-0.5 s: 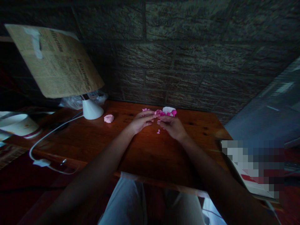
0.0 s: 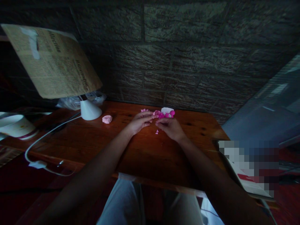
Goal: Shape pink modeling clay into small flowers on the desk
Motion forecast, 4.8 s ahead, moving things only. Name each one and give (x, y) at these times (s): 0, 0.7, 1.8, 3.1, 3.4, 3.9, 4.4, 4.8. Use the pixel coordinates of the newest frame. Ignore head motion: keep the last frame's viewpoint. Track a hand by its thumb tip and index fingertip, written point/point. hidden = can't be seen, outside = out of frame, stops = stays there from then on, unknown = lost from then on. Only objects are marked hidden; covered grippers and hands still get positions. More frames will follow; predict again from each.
right hand: (156, 124)/(153, 125) (155, 125)/(153, 127) (156, 126)/(153, 127) (156, 120)/(156, 120) (160, 117)/(158, 116) stops

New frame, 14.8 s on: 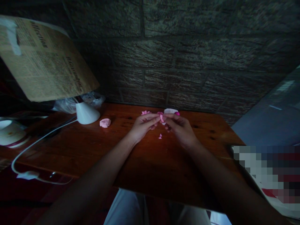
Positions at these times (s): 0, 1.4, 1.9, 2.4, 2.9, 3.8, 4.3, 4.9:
tiny pink clay petal: (161, 135) (160, 135) (162, 127) (161, 125) (161, 125) (163, 124) hidden hidden
right hand: (162, 118)/(159, 118) (160, 135)/(158, 139) (161, 127)/(158, 127) (159, 127)/(159, 125) (157, 125)/(161, 129) (159, 124)/(159, 124) (159, 124)/(158, 123) (161, 124)/(158, 119)

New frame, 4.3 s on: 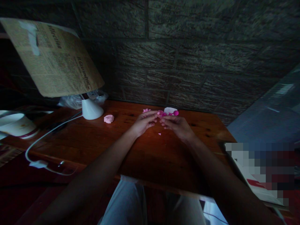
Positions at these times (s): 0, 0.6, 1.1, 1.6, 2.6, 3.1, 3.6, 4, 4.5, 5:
right hand: (160, 121)/(159, 120) (162, 120)/(159, 116) (160, 121)/(159, 118) (161, 118)/(165, 120) (162, 119)/(161, 117) (160, 121)/(162, 117) (164, 119)/(170, 121) (160, 123)/(159, 120) (159, 123)/(158, 120) (158, 123)/(158, 122)

